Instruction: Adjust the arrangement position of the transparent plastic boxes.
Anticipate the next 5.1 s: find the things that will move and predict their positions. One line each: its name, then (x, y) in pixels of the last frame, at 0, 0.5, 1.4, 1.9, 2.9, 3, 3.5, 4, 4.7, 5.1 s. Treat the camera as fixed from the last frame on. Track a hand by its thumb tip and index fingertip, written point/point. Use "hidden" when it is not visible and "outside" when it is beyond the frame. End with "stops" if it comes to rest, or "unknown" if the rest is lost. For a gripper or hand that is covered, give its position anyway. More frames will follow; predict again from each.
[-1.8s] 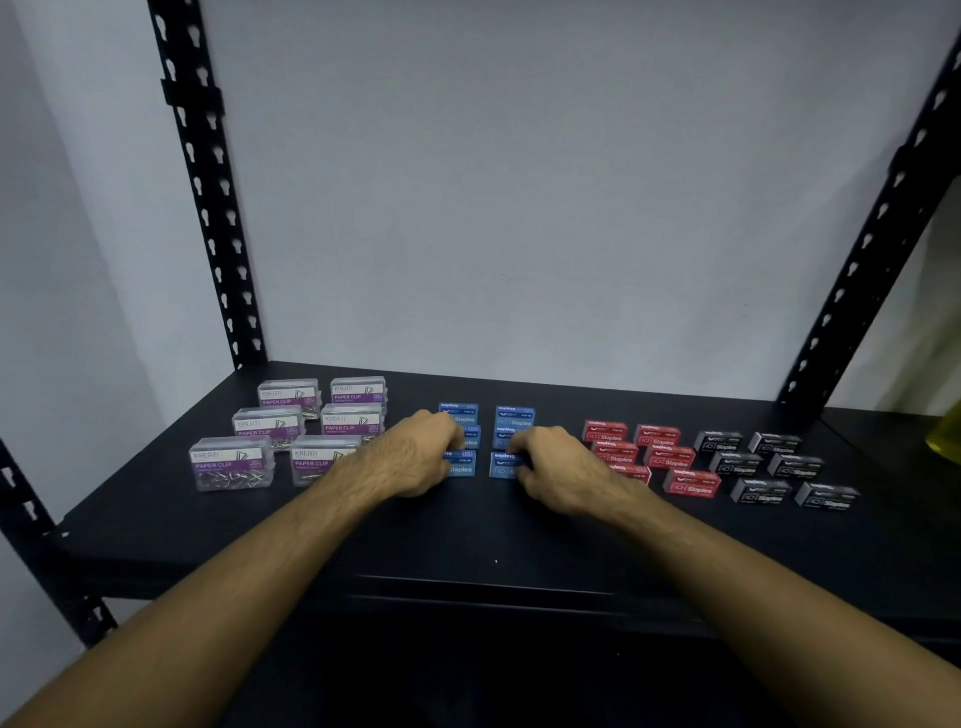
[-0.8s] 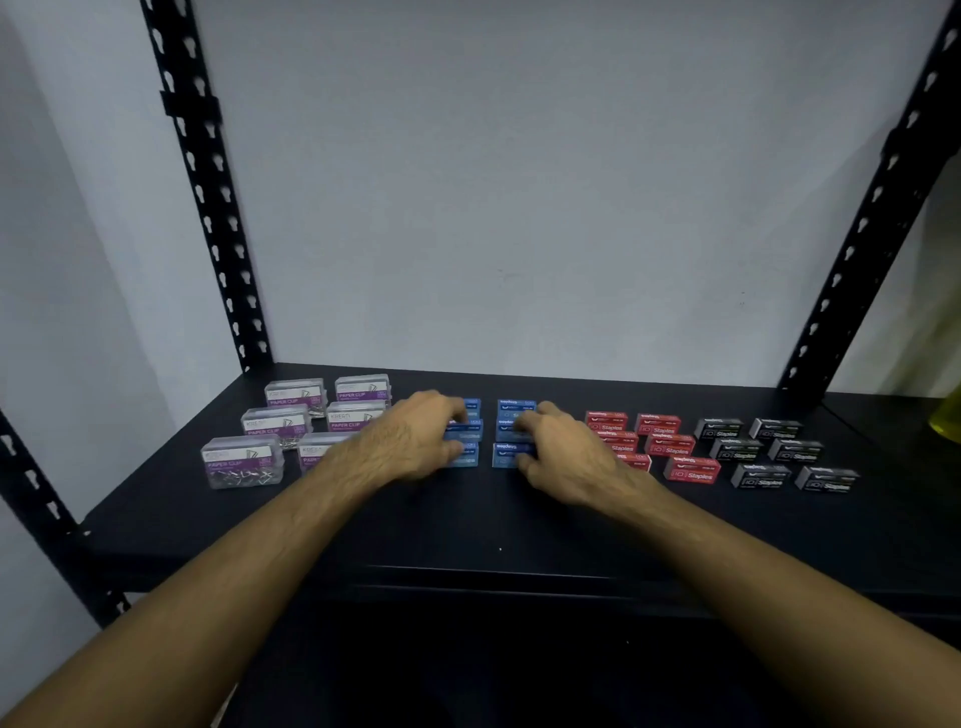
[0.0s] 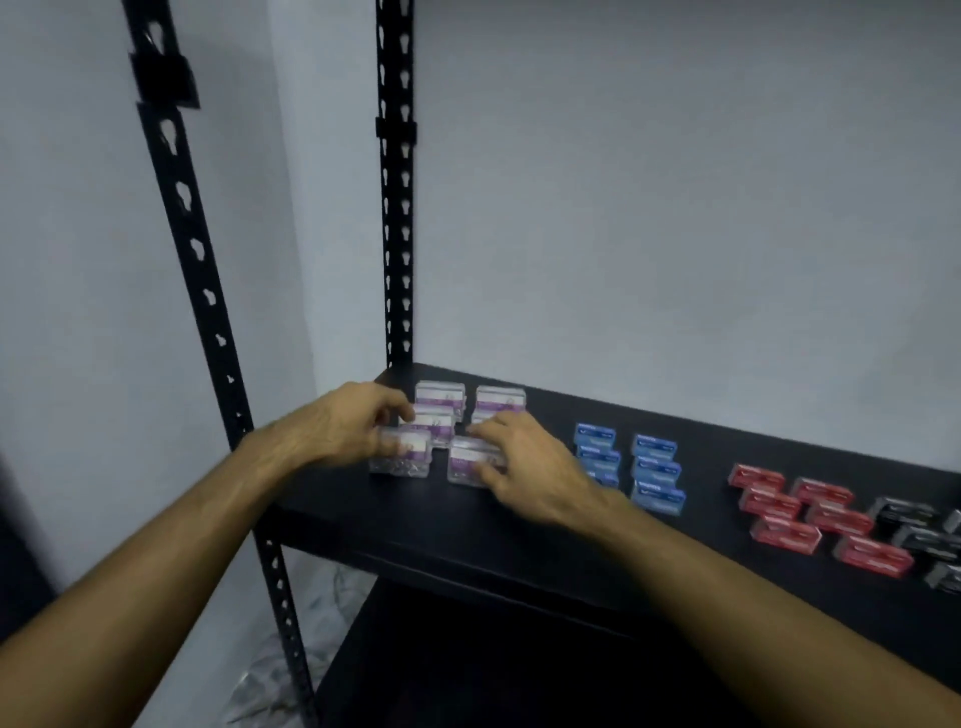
clear paper clip box: (401, 452) (444, 472) (469, 481) (469, 481) (469, 481) (469, 481) (473, 485) (470, 483) stops
clear paper clip box: (470, 461) (507, 483) (527, 493) stops
clear paper clip box: (429, 426) (429, 426) (429, 426) (430, 430) (478, 452) stops
clear paper clip box: (497, 431) (497, 431) (497, 431) (491, 434) (534, 463) (533, 463) (532, 460) (527, 460) (533, 467) (533, 467)
left hand: (405, 449)/(414, 424) (448, 466)/(455, 455) (462, 441)/(465, 417) (432, 404)/(438, 404) (480, 430)/(493, 434) (480, 429)/(493, 433) (476, 491)/(496, 434) (468, 487)/(493, 437) (446, 379)/(445, 362) (452, 393)/(459, 385)
right hand: (479, 459)/(469, 423) (523, 478)/(506, 455) (528, 467)/(524, 433) (495, 406)/(483, 409) (539, 442)/(521, 442) (538, 444)/(521, 441) (526, 502)/(516, 437) (518, 500)/(509, 435) (513, 395)/(514, 379) (507, 391)/(496, 382)

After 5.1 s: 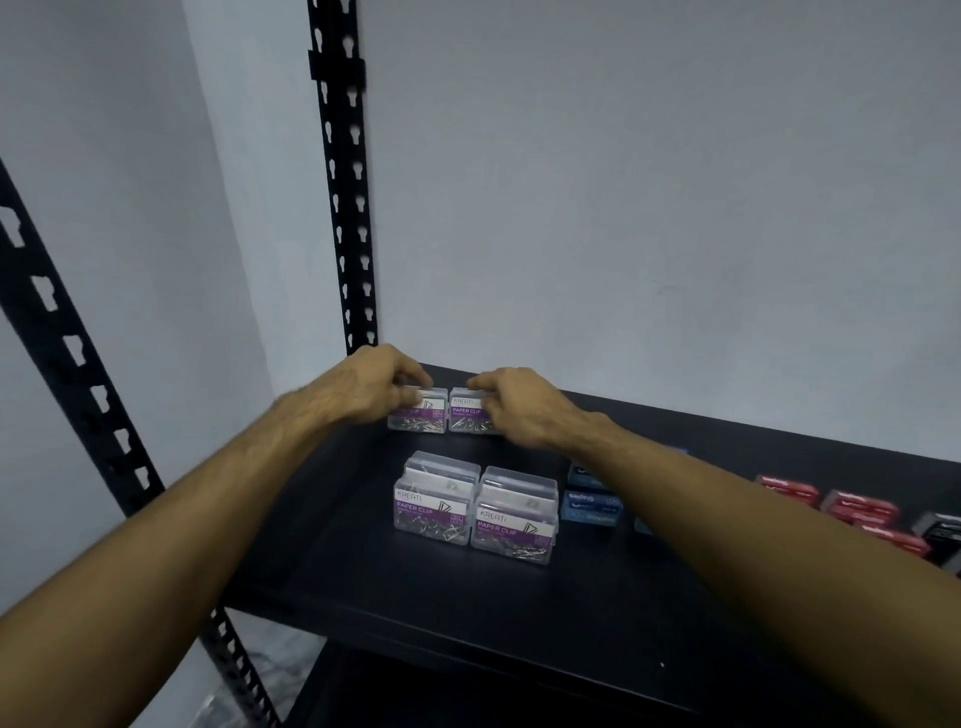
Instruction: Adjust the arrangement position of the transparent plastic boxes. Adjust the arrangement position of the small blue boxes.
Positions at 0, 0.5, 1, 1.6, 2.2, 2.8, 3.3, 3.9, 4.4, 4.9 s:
clear paper clip box: (432, 512) (432, 512) (432, 512) (432, 512) (437, 517) (449, 536) stops
clear paper clip box: (419, 411) (448, 440) (450, 457) stops
clear paper clip box: (471, 411) (507, 447) (510, 465) (515, 465) (514, 465) (526, 467) stops
small blue staple box: (592, 509) (592, 509) (592, 509) (592, 509) (592, 509) (592, 509) (592, 509) (619, 527) (656, 564) (659, 566)
small blue staple box: (660, 522) (660, 522) (660, 522) (660, 522) (660, 522) (660, 522) (660, 522) (660, 530) (692, 569) (697, 572)
left hand: (420, 395)/(429, 384) (456, 407)/(466, 408) (456, 429)/(471, 434) (479, 465)/(475, 411) (436, 524)/(475, 432) (513, 438)/(496, 365) (625, 504)/(626, 468) (625, 527)/(627, 507) (669, 569)/(674, 542) (672, 570)/(675, 542)
right hand: (486, 392)/(473, 380) (510, 418)/(499, 423) (517, 445)/(504, 444) (490, 479)/(502, 427) (493, 539)/(496, 444) (570, 450)/(569, 411) (691, 524)/(676, 494) (684, 533)/(667, 519) (720, 574)/(698, 547) (723, 578)/(701, 556)

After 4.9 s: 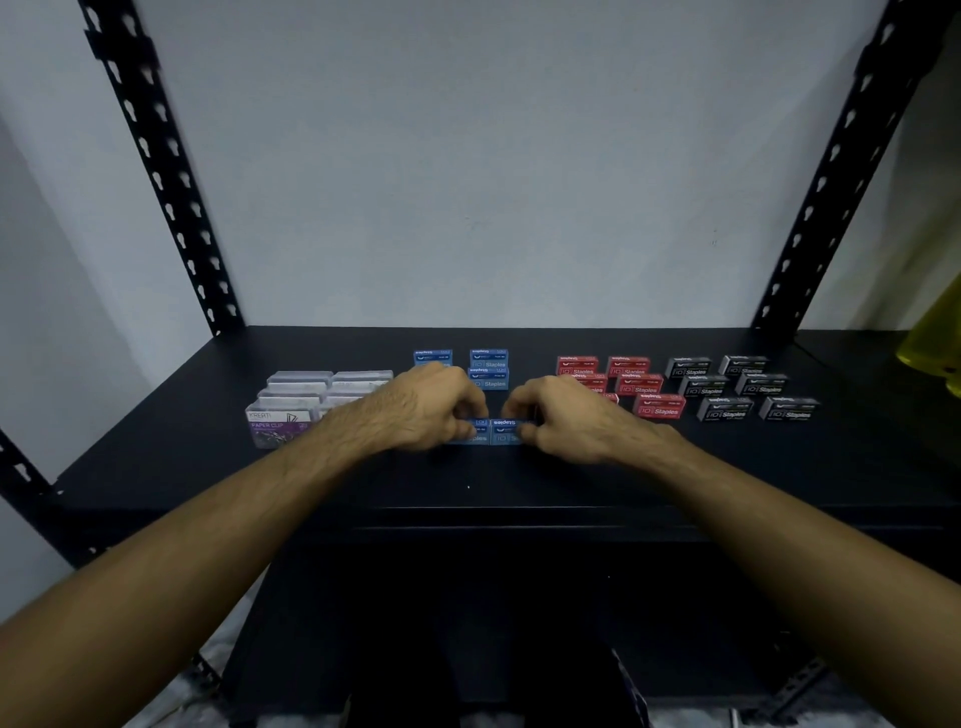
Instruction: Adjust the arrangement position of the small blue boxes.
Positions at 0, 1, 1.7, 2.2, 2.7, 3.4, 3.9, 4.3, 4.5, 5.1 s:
small blue staple box: (436, 382) (436, 382) (445, 382) (459, 403) (465, 418) stops
small blue staple box: (488, 378) (488, 378) (474, 380) (496, 401) (509, 417) stops
left hand: (477, 428)/(485, 411) (439, 368)/(444, 352) (448, 377)/(451, 374) (468, 385)/(474, 394) (477, 402)/(480, 412) (467, 439)/(475, 417) (486, 407)/(473, 378) (443, 346)/(440, 329) (439, 359)/(442, 346) (453, 359)/(457, 358)
right hand: (514, 425)/(503, 416) (500, 369)/(492, 352) (485, 375)/(478, 375) (499, 382)/(491, 393) (512, 398)/(500, 416) (503, 439)/(500, 422) (490, 426)/(498, 406) (495, 356)/(494, 334) (492, 352)/(482, 330) (492, 354)/(480, 359)

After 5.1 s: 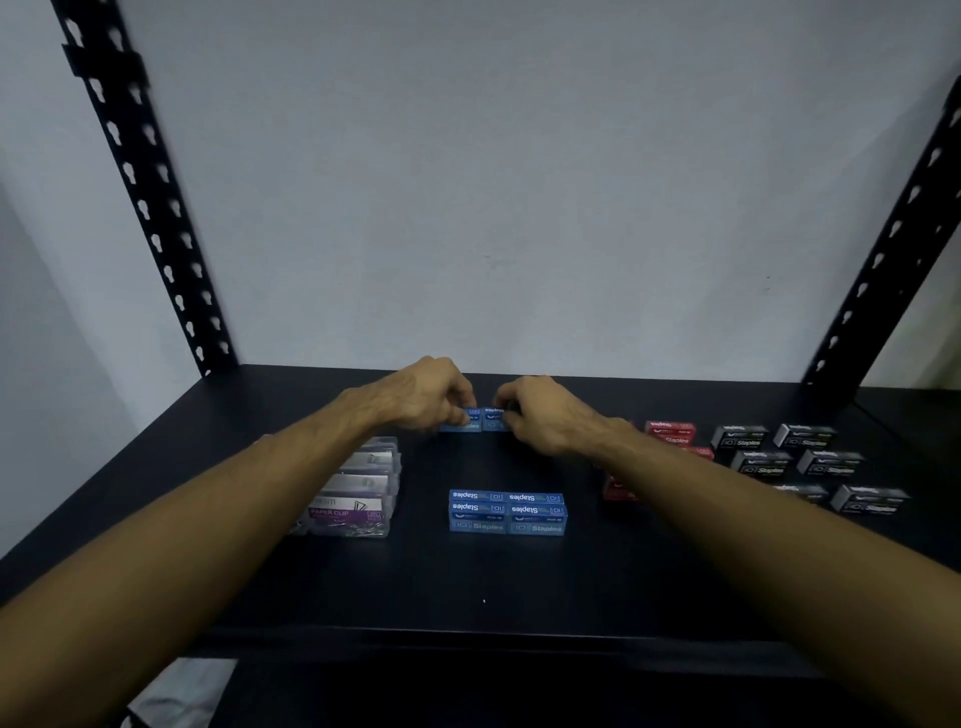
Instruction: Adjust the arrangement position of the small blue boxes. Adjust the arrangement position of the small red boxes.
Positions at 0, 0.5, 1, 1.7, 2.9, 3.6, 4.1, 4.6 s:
small blue staple box: (464, 420) (468, 429) (477, 474) (482, 494) hidden hidden hidden hidden
small blue staple box: (494, 420) (498, 428) (520, 472) (526, 494) (536, 490) (536, 490) hidden hidden
small red staple box: (617, 489) (617, 489) (617, 489) (617, 489) (617, 489) (617, 489) (638, 486) (637, 496)
small red staple box: hidden hidden hidden hidden hidden (697, 488) (675, 489) (672, 499)
left hand: (467, 418)/(471, 416) (471, 417)/(477, 421) (487, 450)/(492, 462) (504, 476)/(498, 491) (523, 511)/(505, 413) (644, 470)/(641, 447) (651, 490)/(647, 485) (651, 502)/(648, 491)
right hand: (512, 413)/(498, 417) (513, 418)/(497, 424) (531, 450)/(513, 464) (523, 485)/(516, 495) (522, 528)/(522, 442) (727, 485)/(703, 480) (708, 490)/(686, 496) (697, 500)/(677, 501)

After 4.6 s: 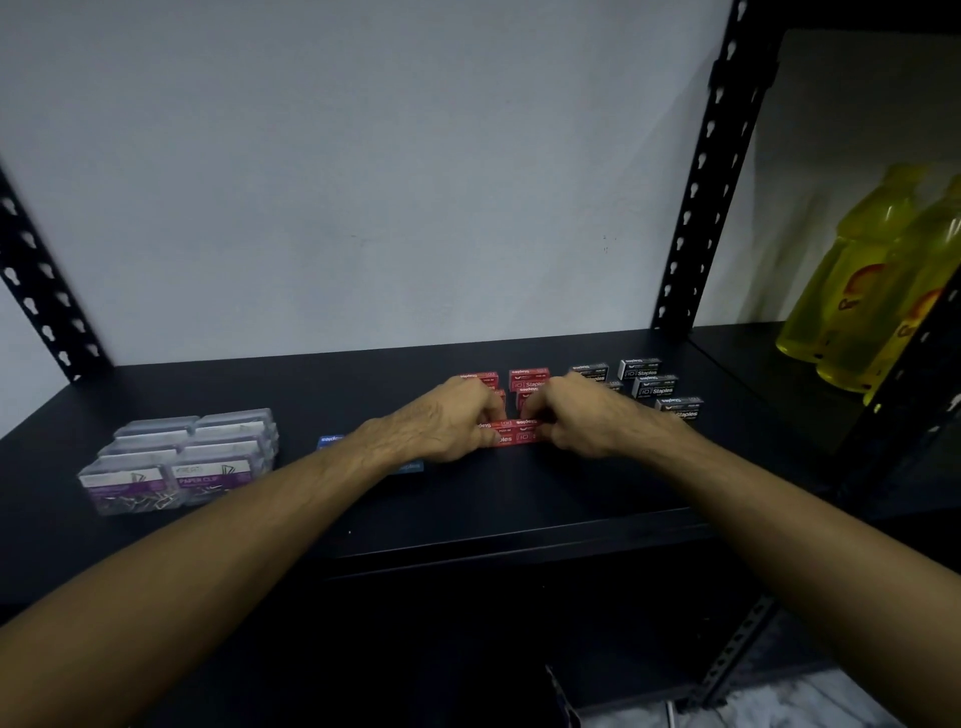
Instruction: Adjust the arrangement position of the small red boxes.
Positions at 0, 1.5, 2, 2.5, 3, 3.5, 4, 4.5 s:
small red staple box: (500, 434) (489, 449) stops
small red staple box: hidden (497, 402) (491, 409) (490, 433) (501, 431) (494, 431) (488, 435) (488, 435)
small red staple box: (524, 399) (518, 401) (521, 406) (532, 429) stops
left hand: (502, 433)/(504, 426) (493, 400)/(492, 402) (498, 388)/(493, 407) (501, 414)/(501, 429) (511, 436)/(502, 435) (503, 450)/(502, 436) (484, 368)/(479, 356) (490, 382)/(490, 379)
right hand: (541, 426)/(527, 430) (530, 391)/(517, 397) (524, 387)/(511, 400) (530, 407)/(514, 425) (529, 452)/(521, 439) (529, 451)/(520, 437) (539, 368)/(523, 347) (529, 381)/(513, 383)

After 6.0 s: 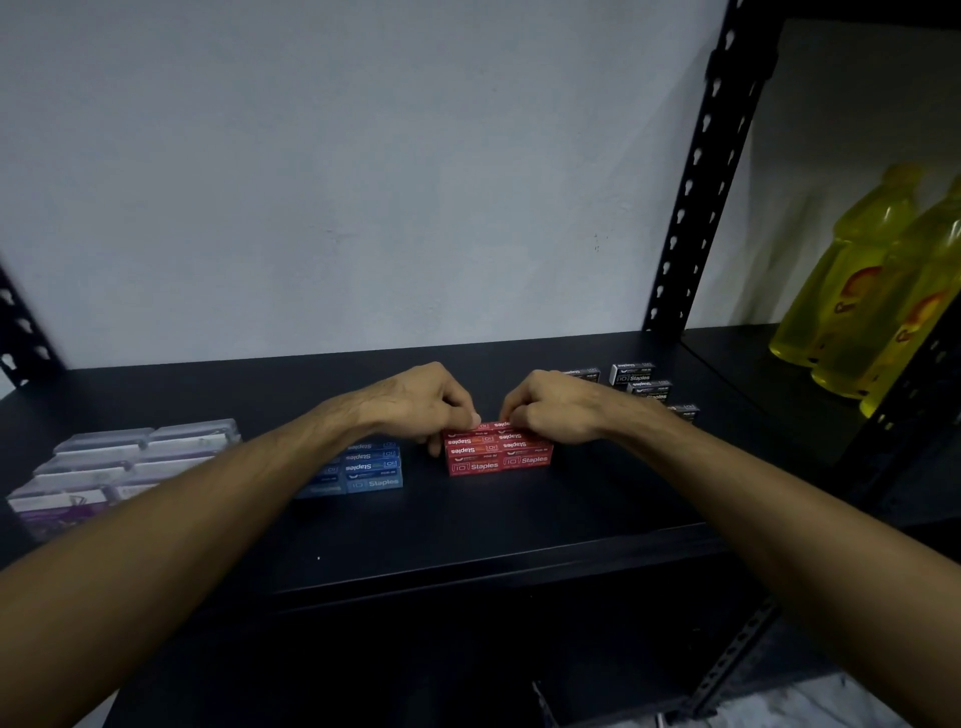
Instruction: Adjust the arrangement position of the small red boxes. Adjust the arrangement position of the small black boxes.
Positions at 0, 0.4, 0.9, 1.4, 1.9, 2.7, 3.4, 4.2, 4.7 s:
small red staple box: (526, 458) (526, 458) (510, 459) (504, 462) (518, 460) stops
small black staple box: (609, 424) (609, 424) (609, 424) (609, 424) (609, 424) (619, 426) (612, 439) (598, 445) (598, 445)
small black staple box: (683, 411) (683, 411) (683, 411) (683, 411) (683, 411) (649, 423) (639, 439) (647, 440) (647, 440)
small black staple box: (649, 390) (649, 390) (649, 390) (649, 390) (649, 390) (649, 390) (649, 390) (639, 392) (630, 396)
left hand: (481, 417)/(479, 436) (487, 415)/(481, 436) (488, 469)/(488, 432) (482, 472)/(481, 432) (547, 380)/(538, 371) (615, 427)/(615, 432) (615, 441)/(608, 441) (606, 392)/(601, 394) (608, 391)/(604, 400)
right hand: (510, 413)/(497, 433) (510, 423)/(501, 438) (519, 468)/(499, 441) (511, 469)/(490, 439) (593, 378)/(564, 364) (659, 419)/(649, 424) (649, 433)/(635, 433) (657, 381)/(628, 382) (643, 382)/(613, 396)

